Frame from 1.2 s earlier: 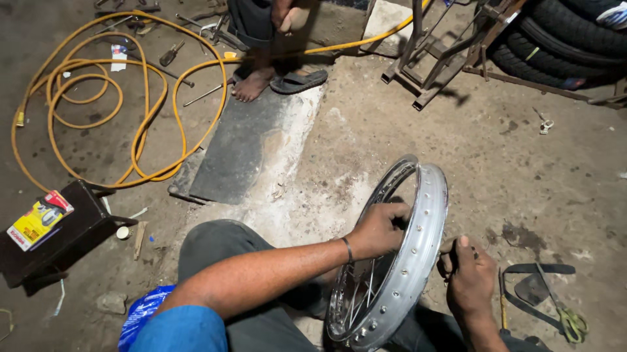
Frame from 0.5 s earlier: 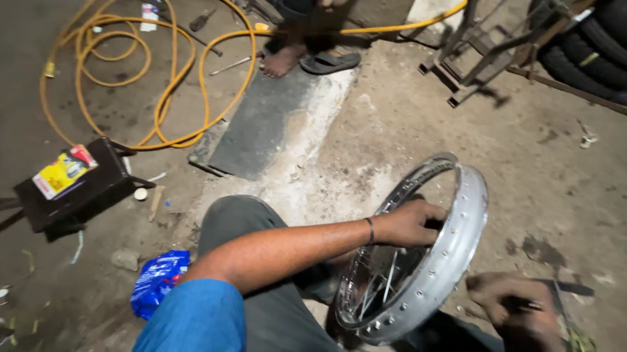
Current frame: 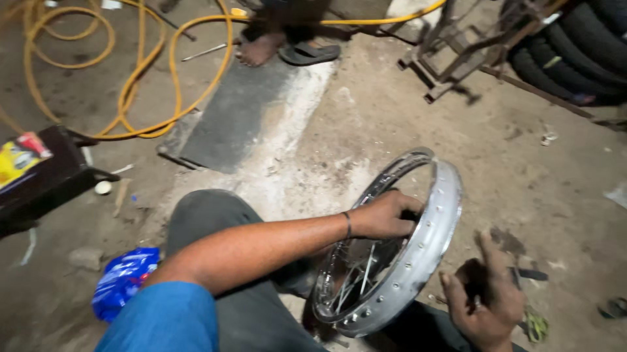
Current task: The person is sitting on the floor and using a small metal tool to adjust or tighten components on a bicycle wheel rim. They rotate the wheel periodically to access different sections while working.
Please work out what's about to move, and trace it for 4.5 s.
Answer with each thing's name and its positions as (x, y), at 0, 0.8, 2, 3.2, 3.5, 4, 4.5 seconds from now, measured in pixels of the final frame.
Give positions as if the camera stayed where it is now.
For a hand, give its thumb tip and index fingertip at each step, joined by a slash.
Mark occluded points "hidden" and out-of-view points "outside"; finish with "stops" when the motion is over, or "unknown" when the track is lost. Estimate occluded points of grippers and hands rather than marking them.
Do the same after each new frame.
small metal tool: hidden hidden (447, 311) hidden hidden (461, 268) (504, 277)
left hand: (420, 231)/(432, 220) (418, 228)/(428, 216) (417, 232)/(429, 218) (407, 229)/(416, 227) (412, 227)/(410, 219) (419, 229)/(424, 222) (413, 225)/(422, 217)
right hand: (444, 267)/(467, 239) (458, 252)/(477, 237) (434, 277)/(437, 258) (439, 289)/(419, 273) (473, 268)/(441, 265) (449, 246)/(433, 256) (523, 279)/(517, 250)

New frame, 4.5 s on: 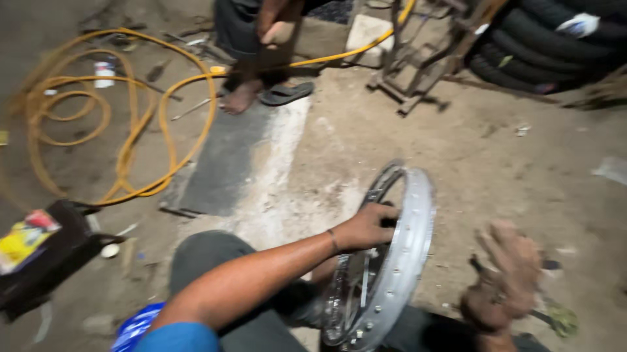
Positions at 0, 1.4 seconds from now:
right hand: (493, 263)/(485, 237) (435, 247)/(415, 263)

